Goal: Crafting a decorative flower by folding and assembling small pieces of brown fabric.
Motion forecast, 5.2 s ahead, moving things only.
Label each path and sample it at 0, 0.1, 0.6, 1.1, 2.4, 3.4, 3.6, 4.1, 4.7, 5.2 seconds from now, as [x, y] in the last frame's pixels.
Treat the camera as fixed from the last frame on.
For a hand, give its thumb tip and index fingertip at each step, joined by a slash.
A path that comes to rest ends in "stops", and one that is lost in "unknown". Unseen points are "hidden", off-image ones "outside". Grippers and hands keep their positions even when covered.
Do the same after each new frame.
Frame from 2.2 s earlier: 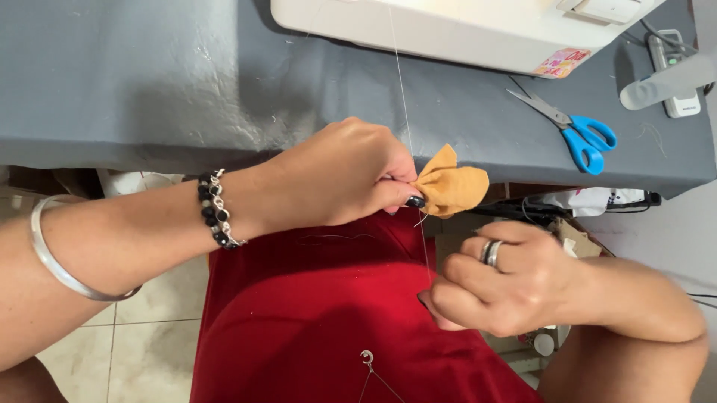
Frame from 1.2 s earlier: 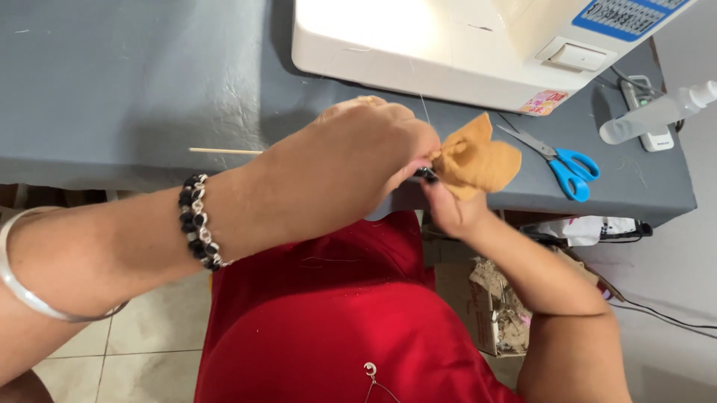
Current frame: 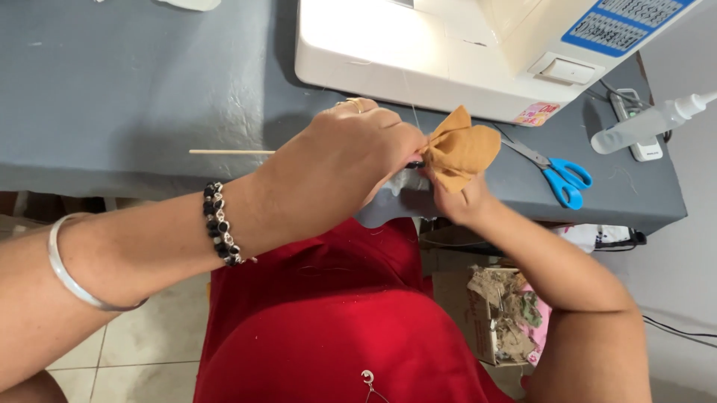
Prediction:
tan fabric flower on a wooden stick: [457, 149] [462, 147] [437, 157] [415, 153] [440, 156] [432, 128] [425, 115] [419, 158] [407, 150] [397, 151]
white sewing thread: [416, 116] [421, 114] [398, 113] [392, 102] [422, 121] [394, 102] [397, 102] [392, 103] [379, 111] [379, 111]
left hand: [375, 150]/[394, 168] [413, 149]/[397, 164] [382, 154]/[381, 173] [368, 148]/[378, 158] [375, 147]/[378, 169] [373, 148]/[376, 164] [362, 143]/[370, 166] [365, 148]/[366, 168] [373, 152]/[348, 173] [360, 138]/[360, 175]
right hand: [432, 165]/[423, 155] [444, 182]/[425, 190] [454, 196]/[457, 201] [440, 136]/[418, 158] [442, 86]/[436, 95] [466, 151]/[424, 147] [410, 134]/[419, 127] [416, 110]/[407, 115] [437, 79]/[407, 74] [394, 138]/[393, 129]

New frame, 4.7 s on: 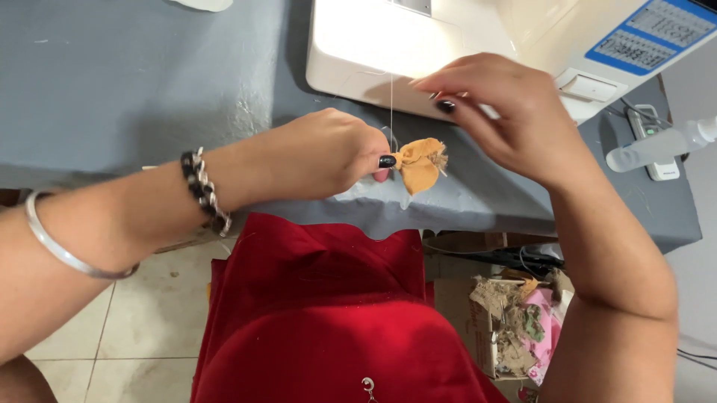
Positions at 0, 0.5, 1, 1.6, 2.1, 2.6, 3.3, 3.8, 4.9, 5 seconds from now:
tan fabric flower on a wooden stick: [418, 163] [408, 165] [405, 163] [414, 199] [412, 196] [406, 184] [410, 174] [416, 158] [416, 197] [415, 213]
left hand: [382, 164]/[356, 185] [370, 151]/[369, 189] [328, 148]/[350, 169] [358, 205]/[344, 229] [375, 182]/[360, 211] [362, 175]/[333, 194] [354, 155]/[356, 178] [353, 156]/[360, 173] [368, 182]/[361, 210] [358, 203]/[359, 234]
right hand: [453, 93]/[422, 86] [406, 152]/[404, 143] [402, 159]/[397, 141] [415, 206]/[399, 198] [411, 189]/[399, 202] [388, 202]/[401, 192] [411, 182]/[410, 165] [430, 198]/[432, 100] [414, 207]/[409, 193] [417, 223]/[423, 224]

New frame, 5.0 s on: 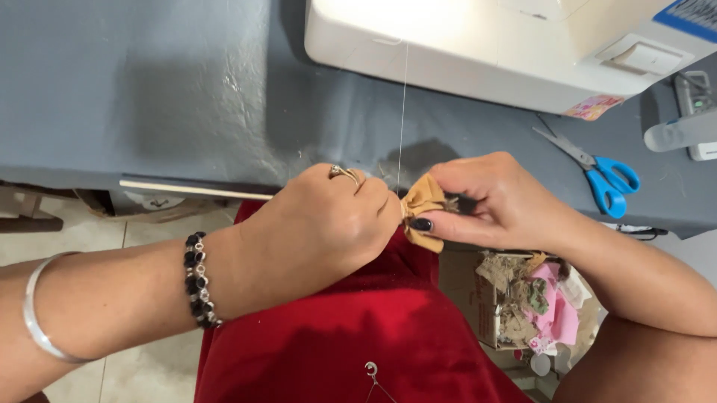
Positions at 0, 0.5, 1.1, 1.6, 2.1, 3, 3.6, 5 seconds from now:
tan fabric flower on a wooden stick: [422, 206] [407, 199] [408, 193] [416, 189] [418, 190] [422, 158] [425, 130] [372, 150]
blue-handled scissors: [593, 167] [593, 167] [593, 167] [593, 167] [593, 167] [593, 167] [593, 167] [485, 139]
left hand: [358, 194]/[358, 229] [377, 205]/[362, 240] [334, 179]/[336, 204] [360, 172]/[380, 164] [368, 192]/[366, 198] [385, 148]/[391, 144] [369, 134]/[355, 154] [326, 111]/[310, 127]
right hand: [424, 217]/[430, 215] [404, 221]/[407, 207] [418, 201]/[411, 181] [419, 187]/[412, 184] [444, 240]/[431, 136] [416, 165]/[404, 155] [551, 154]/[562, 127] [508, 186]/[472, 142]

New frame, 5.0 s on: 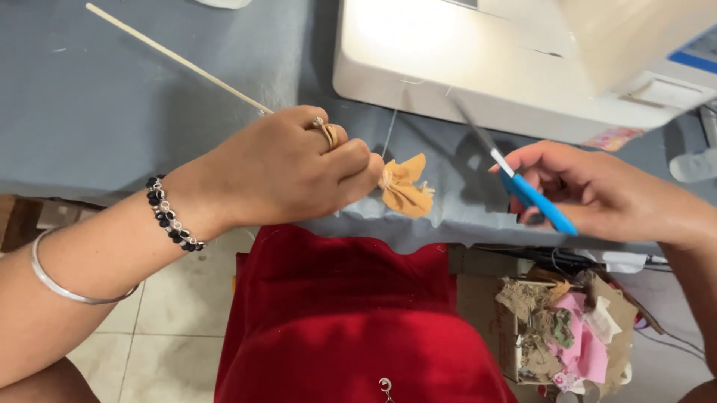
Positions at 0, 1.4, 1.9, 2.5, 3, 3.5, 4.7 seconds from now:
tan fabric flower on a wooden stick: [403, 186] [392, 178] [387, 178] [410, 206] [461, 194] [431, 250] [413, 269]
blue-handled scissors: [512, 177] [478, 156] [461, 168] [478, 170] [498, 208] [479, 168] [479, 168]
left hand: [361, 150]/[346, 164] [357, 149]/[332, 168] [334, 155]/[339, 153] [352, 177]/[353, 182] [423, 241]/[442, 250] [413, 259]/[432, 256] [396, 269]/[405, 260]
right hand: [535, 221]/[498, 176] [522, 181]/[475, 164] [506, 172]/[469, 184] [523, 199]/[478, 174] [481, 241]/[475, 226] [430, 270]/[452, 243] [444, 289]/[464, 261]

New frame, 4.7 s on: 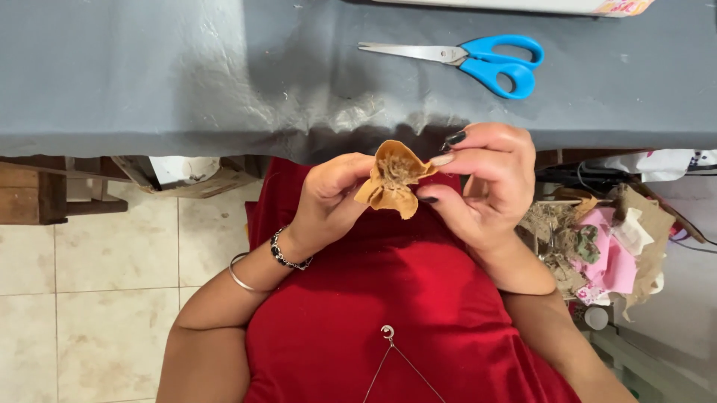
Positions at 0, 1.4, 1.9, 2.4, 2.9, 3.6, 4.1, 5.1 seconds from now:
tan fabric flower on a wooden stick: [394, 179] [399, 170] [404, 170] [366, 160] [383, 217] [391, 230] [396, 235] [389, 244]
blue-handled scissors: [465, 57] [465, 57] [465, 57] [432, 45] [496, 216] [499, 220] [495, 223] [481, 243]
left hand: [381, 184]/[389, 173] [383, 182]/[392, 167] [383, 183]/[390, 168] [351, 192]/[363, 165] [365, 224]/[372, 196] [380, 235]/[379, 221] [379, 237]/[378, 225] [378, 251]/[388, 221]
right hand: [422, 193]/[445, 162] [395, 184]/[404, 178] [442, 236]/[439, 192] [474, 71]/[452, 26] [449, 208]/[438, 210] [418, 225]/[442, 217] [414, 221]/[435, 224] [508, 219]/[449, 225]

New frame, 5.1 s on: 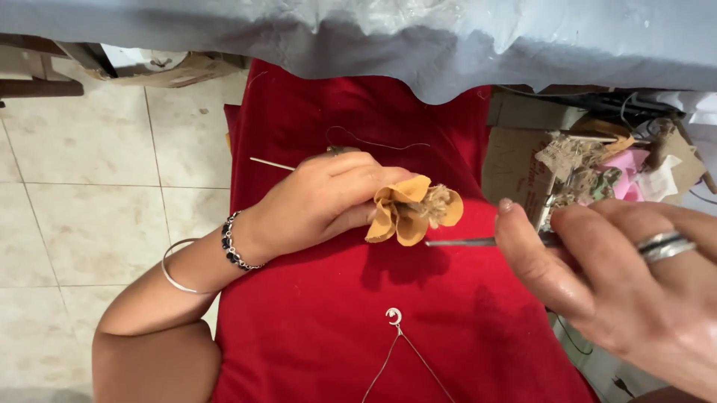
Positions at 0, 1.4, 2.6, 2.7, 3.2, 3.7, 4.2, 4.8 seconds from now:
tan fabric flower on a wooden stick: [408, 208] [416, 198] [405, 157] [406, 160] [399, 161] [417, 148] [420, 150] [430, 155]
blue-handled scissors: [543, 240] [559, 214] outside stops
left hand: [392, 215]/[410, 177] [399, 200]/[403, 178] [381, 159]/[391, 128] [380, 158]/[388, 131] [380, 161]/[395, 131] [386, 170]/[403, 120] [385, 162]/[405, 130] [396, 175]/[396, 135]
right hand: [586, 207]/[500, 204] [491, 189]/[509, 244] [416, 159]/[432, 191] [424, 145]/[466, 183] [444, 151]/[456, 184] [426, 135]/[438, 144] [419, 159]/[438, 169] [430, 178]/[456, 169]

